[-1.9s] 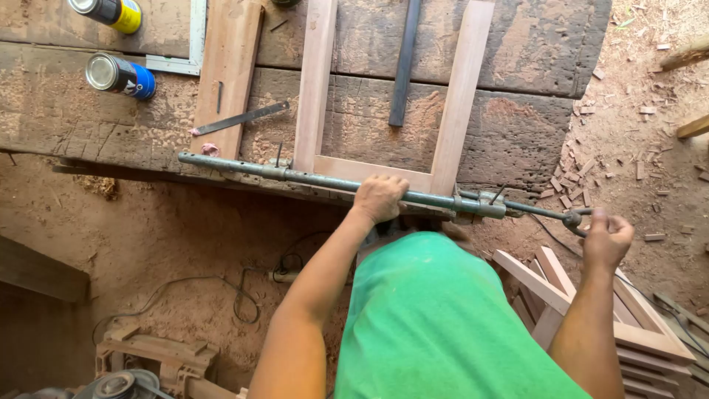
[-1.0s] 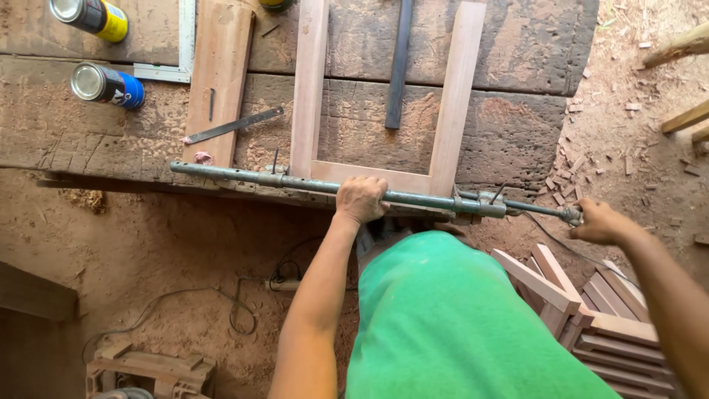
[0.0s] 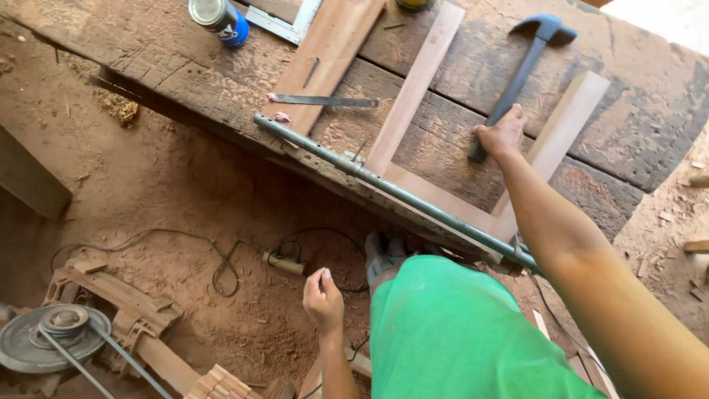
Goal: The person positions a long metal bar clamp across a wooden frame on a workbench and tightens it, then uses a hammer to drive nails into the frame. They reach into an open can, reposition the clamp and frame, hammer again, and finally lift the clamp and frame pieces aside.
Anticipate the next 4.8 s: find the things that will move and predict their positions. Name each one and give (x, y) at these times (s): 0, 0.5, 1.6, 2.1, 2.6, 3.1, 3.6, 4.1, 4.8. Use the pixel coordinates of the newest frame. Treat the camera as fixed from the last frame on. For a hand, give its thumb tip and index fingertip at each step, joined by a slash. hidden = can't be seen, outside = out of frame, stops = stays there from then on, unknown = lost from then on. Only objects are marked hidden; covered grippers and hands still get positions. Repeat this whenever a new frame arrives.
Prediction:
claw hammer: (517, 81) (550, 97) (569, 196) (583, 189) (557, 186) (567, 200) (566, 248) (525, 289) (495, 166)
left hand: (329, 270)/(327, 269) (432, 247)/(431, 209) (468, 243)/(463, 214) (464, 242)/(463, 213) (465, 242)/(462, 212) (460, 241)/(461, 212) (454, 238)/(460, 208) (423, 212)/(415, 193) (429, 212)/(448, 188)
right hand: (477, 124)/(514, 101) (541, 124)/(542, 122) (549, 213)/(538, 184) (558, 205)/(543, 177) (549, 205)/(546, 169) (546, 214)/(537, 187) (551, 259)/(562, 253) (512, 289)/(520, 290) (478, 160)/(482, 149)

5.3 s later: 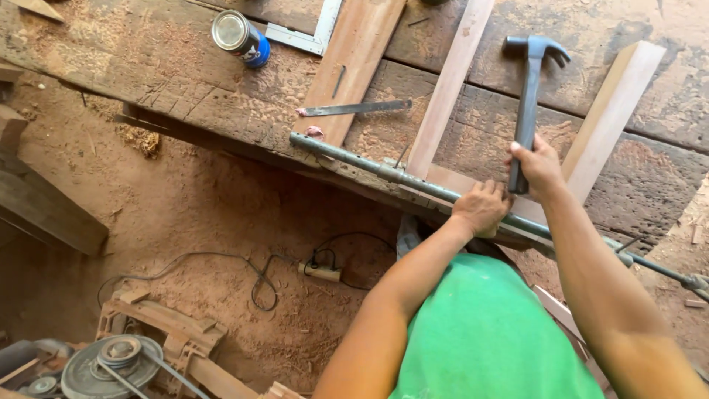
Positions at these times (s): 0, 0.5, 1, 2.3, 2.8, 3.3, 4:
long metal bar clamp: (487, 211) (487, 211) (471, 209) (485, 215) (488, 222) (487, 214) (489, 212)
left hand: (496, 212)/(501, 196) (490, 218)/(510, 200) (501, 239)/(506, 217) (504, 231)/(508, 217) (502, 231)/(504, 220) (504, 232)/(507, 219) (394, 219)/(392, 218)
right hand: (512, 145)/(514, 138) outside (655, 286)/(689, 272) (666, 301)/(686, 282) (681, 297)/(695, 294) (668, 291)/(695, 279) (524, 181)/(553, 159)

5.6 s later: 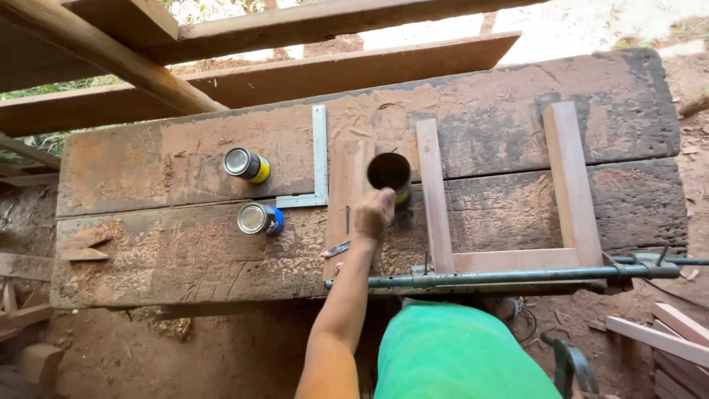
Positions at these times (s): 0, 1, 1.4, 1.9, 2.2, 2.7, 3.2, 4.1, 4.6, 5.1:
claw hammer: (565, 382) (584, 346) (557, 324) (562, 312) (559, 307) (560, 308) (561, 305) (560, 306) (514, 302) (532, 301)
left hand: (394, 195)/(392, 193) (401, 160)/(399, 160) (399, 164)/(399, 161) (416, 237)/(416, 230) (448, 268)/(448, 263) (451, 268)/(451, 262) (450, 266)/(449, 261) (453, 268)/(451, 263) (453, 268)/(451, 261) (445, 289)/(420, 258)
right hand: (549, 376)/(552, 380) (559, 353)/(564, 356) (547, 340)/(557, 341) (551, 330)/(556, 328) (554, 327)/(556, 322) (554, 330)/(557, 329) (554, 327)/(557, 327) (557, 335)/(563, 325) (522, 332)/(525, 308) (536, 333)/(539, 311)

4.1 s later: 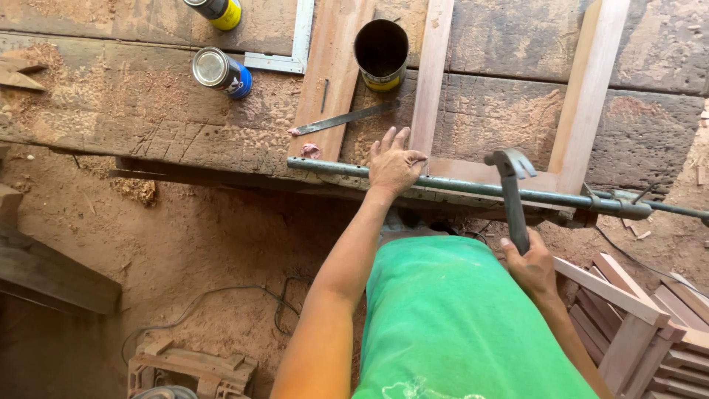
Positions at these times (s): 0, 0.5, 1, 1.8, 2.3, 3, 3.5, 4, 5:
claw hammer: (517, 222) (473, 209) (491, 211) (479, 203) (484, 206) (511, 217) (497, 212) (486, 205) (474, 201)
left hand: (425, 165)/(425, 160) (425, 164)/(425, 158) (411, 181)/(394, 144) (410, 190)/(393, 171) (410, 191)/(397, 165) (408, 189)/(396, 166) stops
right hand: (506, 242)/(514, 236) (475, 231)/(484, 211) (487, 234)/(497, 215) (475, 224)/(483, 206) (480, 224)/(487, 213) (486, 227)/(496, 219) (482, 219)/(491, 211) (480, 216)/(487, 213) (475, 210)/(487, 203)

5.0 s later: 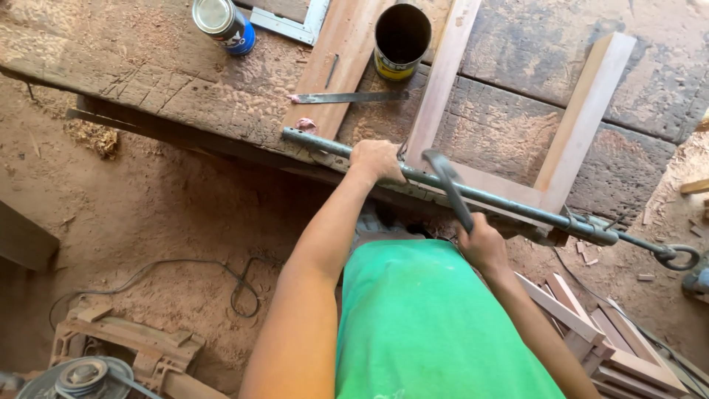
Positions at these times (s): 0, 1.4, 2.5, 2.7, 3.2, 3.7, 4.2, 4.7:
claw hammer: (462, 211) (463, 202) (485, 201) (484, 202) (495, 205) (484, 203) stops
left hand: (402, 182)/(394, 159) (402, 179)/(394, 160) (400, 25)/(404, 28) (404, 32)/(407, 35) (406, 33)/(407, 36) (399, 20)/(406, 26) (338, 80)/(344, 76) (344, 81)/(347, 74)
right hand: (462, 220)/(473, 215) (458, 216)/(471, 218) (466, 211)/(467, 229) (464, 210)/(463, 228) (472, 212)/(468, 230) (466, 208)/(462, 225) (466, 215)/(462, 234) (466, 215)/(461, 235)

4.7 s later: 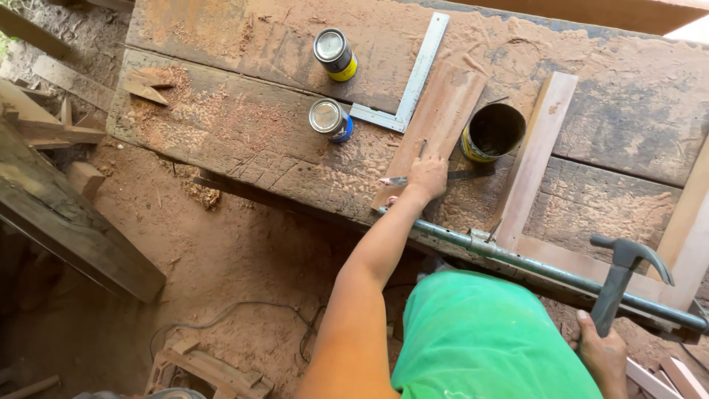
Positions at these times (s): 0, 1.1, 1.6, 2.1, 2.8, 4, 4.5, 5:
claw hammer: (606, 308) (618, 303) (616, 304) (607, 314) (601, 319) (601, 330) (603, 327) (603, 321)
flat metal blade: (441, 176) (399, 150) (407, 97) (417, 135) (425, 134) stops
left hand: (440, 174)/(442, 166) (388, 152)/(389, 145) (388, 128)/(391, 118) (416, 139)/(417, 133) (438, 108)/(436, 103) (500, 136)/(499, 135) (505, 139)/(504, 139) (488, 172)/(486, 170)
right hand: (582, 314)/(577, 335) (588, 319)/(597, 338) (585, 317)/(588, 332) (580, 320)/(580, 335) stops

